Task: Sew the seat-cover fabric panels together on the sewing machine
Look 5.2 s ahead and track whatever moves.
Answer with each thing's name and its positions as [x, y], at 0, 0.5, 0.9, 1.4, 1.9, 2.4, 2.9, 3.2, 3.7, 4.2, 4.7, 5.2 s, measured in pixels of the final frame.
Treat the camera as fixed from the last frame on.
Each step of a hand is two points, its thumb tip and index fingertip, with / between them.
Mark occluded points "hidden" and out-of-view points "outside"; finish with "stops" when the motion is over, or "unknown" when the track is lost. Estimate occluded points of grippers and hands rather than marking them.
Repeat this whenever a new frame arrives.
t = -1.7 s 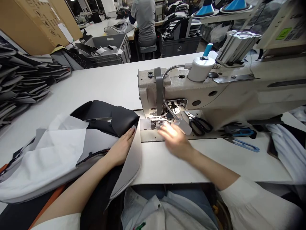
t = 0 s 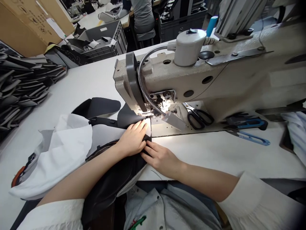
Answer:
grey-backed side panel with white flap: [84, 146] [84, 145] [83, 147] [86, 142] [85, 158] [88, 148] [82, 128] [97, 160] [95, 158] [95, 147] [93, 147] [110, 151]
black seat-cover panel with orange stripe: [91, 176] [91, 177] [91, 180] [95, 170] [92, 175] [98, 166] [95, 169] [100, 180] [102, 175] [106, 168] [106, 180] [116, 168]
left hand: [143, 139]/[148, 125] [145, 137]/[149, 124] [143, 141]/[148, 132] [146, 131]/[148, 124] [142, 146]/[147, 140] [146, 129]/[148, 127] [106, 126]/[117, 117] [135, 162]/[142, 154] [135, 156]/[143, 140] [143, 138]/[149, 132] [145, 127]/[145, 126] [128, 138]/[126, 117]
right hand: [148, 156]/[144, 153] [149, 152]/[146, 150] [149, 154]/[145, 152] [151, 148]/[144, 147] [149, 169]/[142, 160] [148, 148]/[143, 144] [151, 159]/[142, 157] [147, 163]/[143, 157] [147, 160]/[142, 153] [151, 145]/[145, 138] [150, 141]/[143, 133] unknown

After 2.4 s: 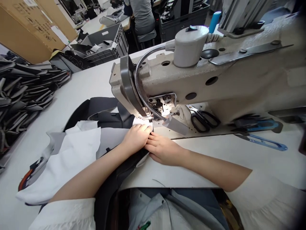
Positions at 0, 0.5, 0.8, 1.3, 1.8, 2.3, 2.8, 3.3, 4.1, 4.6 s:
grey-backed side panel with white flap: [88, 153] [81, 134] [97, 166] [95, 164] [95, 152] [93, 152] [111, 155] [96, 164] [96, 142] [94, 138]
black seat-cover panel with orange stripe: [98, 172] [95, 176] [99, 188] [101, 182] [106, 175] [107, 187] [117, 173] [107, 200] [102, 174] [106, 178]
left hand: [147, 132]/[149, 130] [106, 131]/[117, 121] [136, 168]/[143, 159] [136, 162]/[144, 144] [144, 143]/[150, 136] [145, 131]/[146, 129] [129, 143]/[126, 120] [99, 124]/[104, 125] [107, 123]/[109, 128] [112, 151]/[128, 133]
right hand: [150, 153]/[144, 149] [152, 165]/[143, 162] [148, 169]/[144, 162] [148, 165]/[144, 158] [153, 150]/[146, 142] [151, 146]/[144, 137] unknown

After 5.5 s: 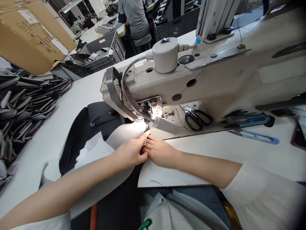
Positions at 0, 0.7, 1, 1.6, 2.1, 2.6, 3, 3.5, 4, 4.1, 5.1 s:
grey-backed side panel with white flap: [98, 163] [104, 171] [104, 169] [105, 164] [106, 165] [105, 164] [105, 165] [105, 164] [104, 163] [104, 164] [93, 172]
black seat-cover panel with orange stripe: [108, 176] [107, 184] [108, 181] [109, 176] [110, 178] [110, 176] [110, 177] [109, 176] [109, 177] [109, 177] [106, 188]
left hand: [144, 153]/[150, 133] [142, 148]/[152, 136] [141, 148]/[147, 131] [143, 138]/[147, 128] [143, 138]/[146, 133] [142, 136]/[148, 132] [142, 138]/[144, 136] [140, 136]/[145, 134] [142, 137]/[142, 138] [141, 137]/[143, 139] [111, 135]/[109, 135]
right hand: [146, 153]/[143, 152] [146, 151]/[144, 147] [147, 151]/[144, 147] [149, 145]/[144, 141] [149, 148]/[145, 144] [149, 150]/[143, 143] [148, 149]/[143, 145] [146, 154]/[142, 145] [147, 147]/[143, 142] [147, 146]/[143, 141] outside/[130, 219]

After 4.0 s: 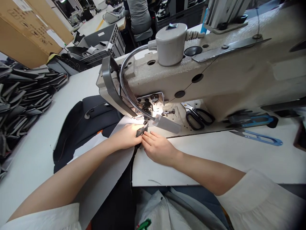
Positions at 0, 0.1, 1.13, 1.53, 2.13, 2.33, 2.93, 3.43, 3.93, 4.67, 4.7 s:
grey-backed side panel with white flap: [100, 161] [101, 162] [90, 170] [85, 163] [75, 150] [78, 146] [84, 146] [87, 142] [89, 139] stops
black seat-cover panel with orange stripe: [105, 176] [106, 176] [103, 186] [106, 184] [112, 181] [114, 179] [117, 184] [120, 184] [120, 182] [125, 179] [126, 179]
left hand: [141, 135]/[141, 136] [140, 135]/[142, 137] [109, 132]/[106, 133] unknown
right hand: [146, 146]/[141, 140] [146, 145]/[142, 139] outside/[127, 217] unknown

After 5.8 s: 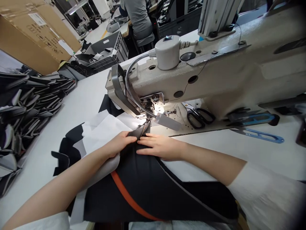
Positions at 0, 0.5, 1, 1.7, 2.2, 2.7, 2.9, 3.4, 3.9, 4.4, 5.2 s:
grey-backed side panel with white flap: [100, 144] [101, 142] [101, 140] [103, 138] [106, 134] [108, 130] [108, 130] [107, 132] [107, 133] [106, 131] [107, 129]
black seat-cover panel with orange stripe: [131, 176] [131, 175] [131, 173] [131, 177] [137, 170] [138, 166] [139, 165] [138, 161] [140, 166] [142, 169] [143, 166]
left hand: [139, 139]/[142, 137] [136, 136]/[140, 134] [135, 135]/[141, 133] [139, 143]/[148, 131] [142, 136]/[148, 129] [144, 133]/[148, 133] [145, 131]/[149, 132] unknown
right hand: [151, 153]/[138, 152] [148, 162]/[137, 160] [151, 132]/[149, 126] [149, 158]/[141, 160] [157, 145]/[149, 147] [159, 140]/[150, 140] [158, 138]/[149, 138] [166, 141]/[150, 146] [160, 143]/[155, 145] [161, 142]/[153, 144] [165, 139]/[154, 140]

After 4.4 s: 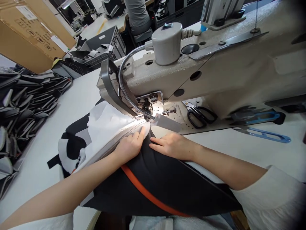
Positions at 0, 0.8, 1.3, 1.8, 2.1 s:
grey-backed side panel with white flap: [103, 133] [104, 130] [105, 126] [105, 129] [103, 126]
left hand: [139, 140]/[144, 128] [141, 132]/[144, 127] [139, 133]/[147, 130] [144, 129]/[149, 127] [147, 134]/[150, 130]
right hand: [160, 144]/[152, 145] [164, 140]/[154, 142] [159, 139]/[149, 140] [161, 137]/[149, 136] [159, 143]/[148, 136]

